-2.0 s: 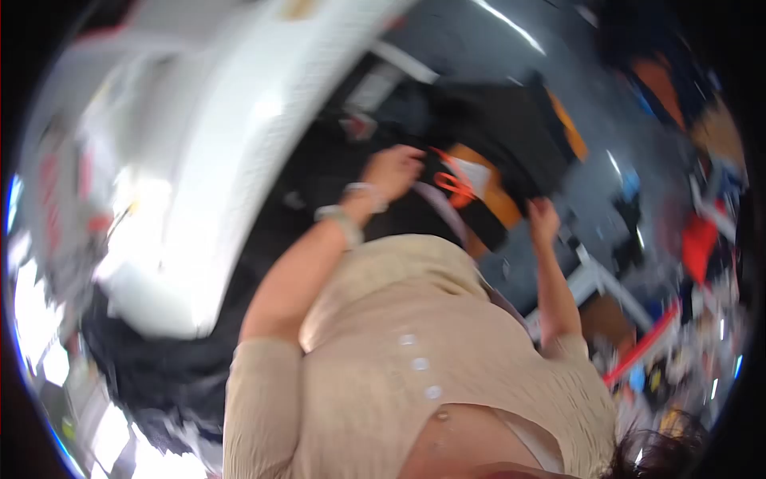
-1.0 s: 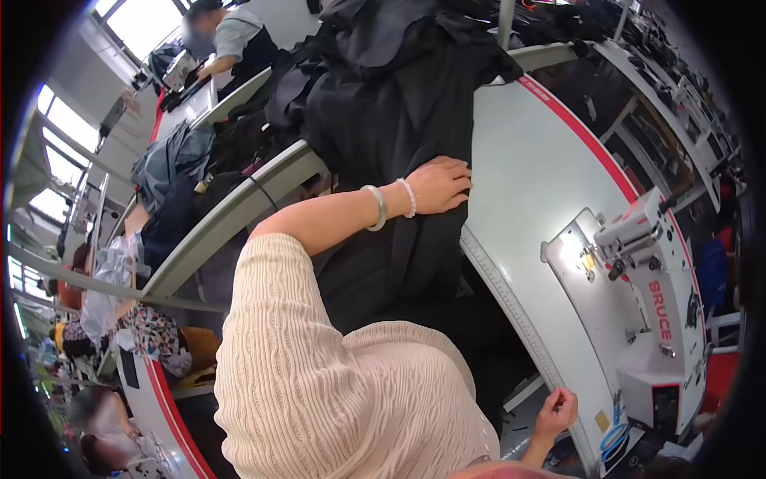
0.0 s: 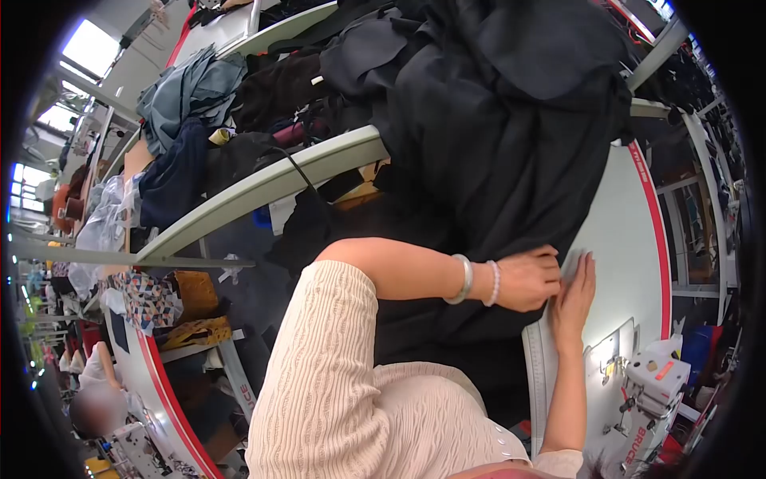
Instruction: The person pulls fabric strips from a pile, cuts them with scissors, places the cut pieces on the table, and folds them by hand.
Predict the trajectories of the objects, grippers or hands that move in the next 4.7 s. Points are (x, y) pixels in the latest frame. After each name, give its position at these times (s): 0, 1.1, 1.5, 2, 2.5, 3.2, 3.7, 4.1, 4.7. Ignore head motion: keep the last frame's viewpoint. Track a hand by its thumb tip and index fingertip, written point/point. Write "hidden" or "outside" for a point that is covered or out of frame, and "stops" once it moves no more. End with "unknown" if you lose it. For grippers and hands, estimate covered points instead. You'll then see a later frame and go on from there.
large black garment: (509, 180) (489, 113) stops
small bunch of dark binding tape: (323, 120) (323, 120) (324, 105) (330, 104) (315, 98) (321, 105) (326, 110) stops
left hand: (543, 295)/(549, 288) (290, 118)/(287, 121) (316, 99)/(322, 93) (319, 99)/(326, 92) (289, 67)/(287, 83) outside (671, 249)/(676, 249) (631, 239)/(636, 231) (630, 243)/(636, 235)
right hand: (567, 282)/(584, 255) (569, 265)/(577, 240) (568, 263)/(576, 241) (571, 272)/(575, 243) (566, 274)/(580, 246) (566, 280)/(580, 259) stops

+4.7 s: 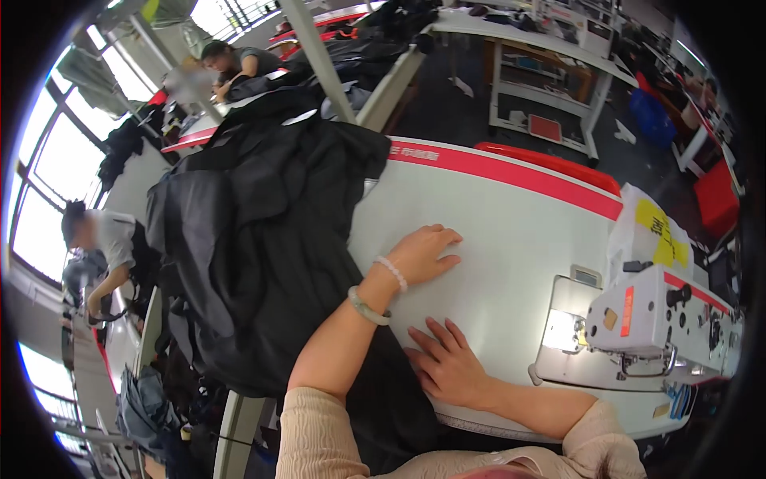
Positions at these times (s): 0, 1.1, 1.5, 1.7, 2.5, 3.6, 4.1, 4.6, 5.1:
left hand: (455, 260)/(456, 241) (455, 259)/(456, 240) (454, 261)/(457, 241) (455, 265)/(458, 245) (412, 211)/(415, 198) (423, 216)/(430, 191) stops
right hand: (422, 374)/(411, 353) (425, 374)/(412, 354) (423, 375)/(412, 351) (423, 374)/(411, 352) (422, 219)/(430, 199) (453, 145)/(463, 147) stops

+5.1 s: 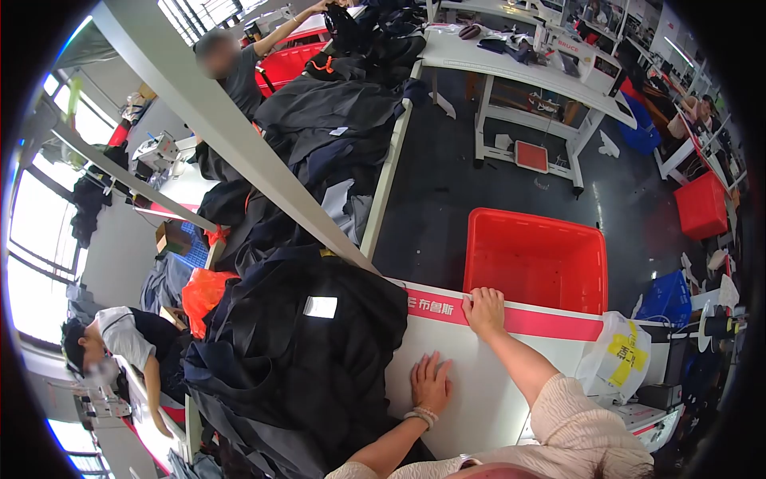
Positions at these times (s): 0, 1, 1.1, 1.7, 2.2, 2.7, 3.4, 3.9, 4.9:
tangled bundle of dark fabric strips: hidden hidden hidden (227, 163) (248, 179) (219, 175) (120, 229) (95, 384) (327, 363)
left hand: (444, 381)/(449, 363) (150, 147)/(146, 159) (173, 141)/(165, 153) (227, 132)/(213, 149) (273, 196)/(246, 193) (217, 168)/(208, 178) (52, 273)/(55, 259) unknown
right hand: (467, 298)/(475, 299) (467, 297)/(474, 298) (468, 297)/(475, 297) (469, 296)/(475, 294) (469, 297)/(473, 291) (469, 297)/(475, 293) (469, 298)/(476, 300) (471, 300)/(480, 296) outside

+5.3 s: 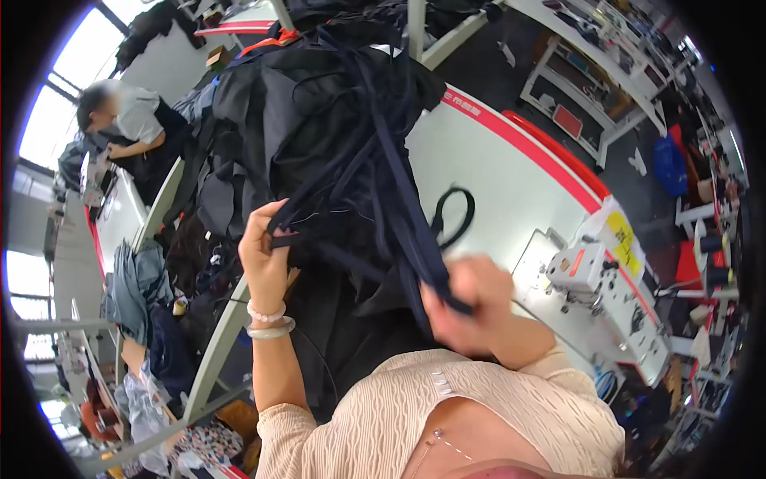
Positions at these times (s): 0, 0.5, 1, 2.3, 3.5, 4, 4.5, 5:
blue-handled scissors: (607, 383) (607, 383) (607, 383) (607, 383) (605, 382) (591, 423) (526, 439) (529, 436)
tangled bundle of dark fabric strips: (353, 168) (370, 198) (398, 195) (423, 170) stops
long doubled dark fabric strip: hidden (484, 421) (524, 409) (528, 455) (555, 413) (549, 406) (541, 411) (535, 411)
left hand: (285, 230)/(287, 217) (216, 343)/(214, 345) (194, 313)/(186, 303) (516, 443)/(521, 438) (554, 417)/(560, 412) (548, 408)/(552, 405) (541, 411)/(538, 412) (532, 413)/(532, 413)
right hand: (414, 314)/(455, 307) outside outside outside (601, 389)/(610, 387) (573, 420)/(579, 418) (528, 466)/(509, 433) (530, 461)/(512, 432)

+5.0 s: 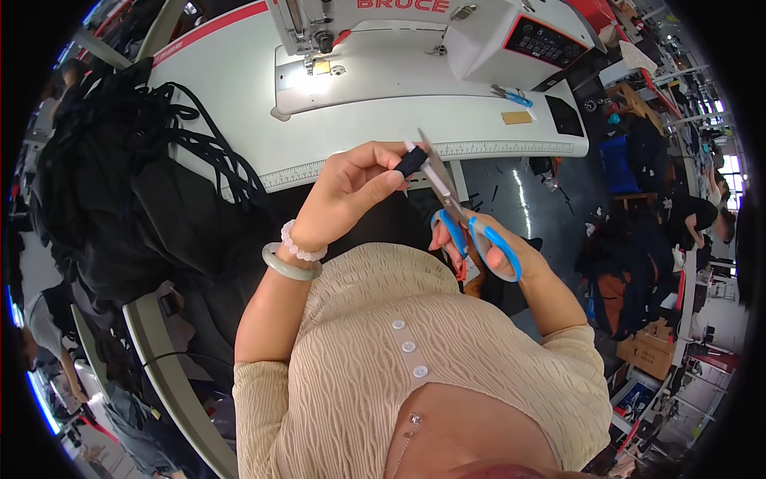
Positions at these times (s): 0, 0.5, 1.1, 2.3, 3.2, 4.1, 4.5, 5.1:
blue-handled scissors: (462, 219) (478, 195) (533, 143) (493, 171) (642, 138) (724, 208) (728, 202) (696, 162)
tangled bundle of dark fabric strips: (138, 117) (138, 117) (138, 117) (138, 117) (138, 117) (136, 127) (116, 139) (84, 162)
long doubled dark fabric strip: (403, 168) (406, 156) (434, 176) (426, 186) (432, 163) (357, 66) (326, 61) (270, 58)
small dark fabric offcut: hidden hidden (460, 154) (397, 133) stops
left hand: (399, 174)/(405, 175) (400, 170)/(401, 171) (421, 192)/(419, 188) (422, 201)/(419, 173) (320, 219)/(311, 238) (140, 140)/(139, 131) unknown
right hand: (509, 258)/(443, 242) (457, 242)/(460, 212) (463, 155)/(483, 146) (436, 203)/(451, 189) (617, 111)/(625, 115) (730, 194)/(724, 189) (736, 195)/(732, 184) (704, 151)/(701, 145)

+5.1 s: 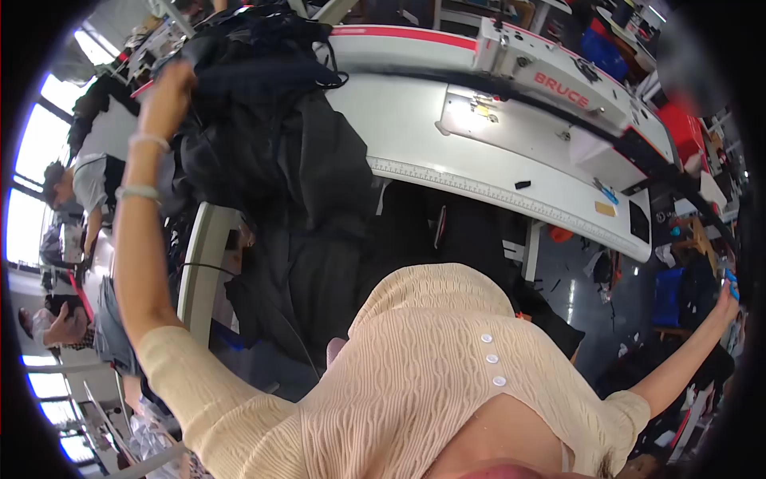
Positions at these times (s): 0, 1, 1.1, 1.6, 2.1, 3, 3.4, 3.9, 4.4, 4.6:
blue-handled scissors: (731, 283) hidden hidden hidden (692, 215) (664, 209) (490, 202) (471, 153) (496, 153) (487, 183)
tangled bundle of dark fabric strips: (263, 60) (332, 54) stops
long doubled dark fabric strip: (491, 84) (587, 233) (617, 228) (629, 169) (535, 174) (529, 166) (539, 166) (536, 158) (521, 153) (520, 154)
left hand: (182, 87)/(190, 72) (299, 133)/(306, 105) (405, 124)/(419, 95) (546, 177)/(539, 208) (417, 151)/(414, 163) (442, 152)/(438, 154) (455, 156)/(451, 161) (458, 156)/(457, 161) (446, 153)/(447, 158) (441, 152)/(443, 156)

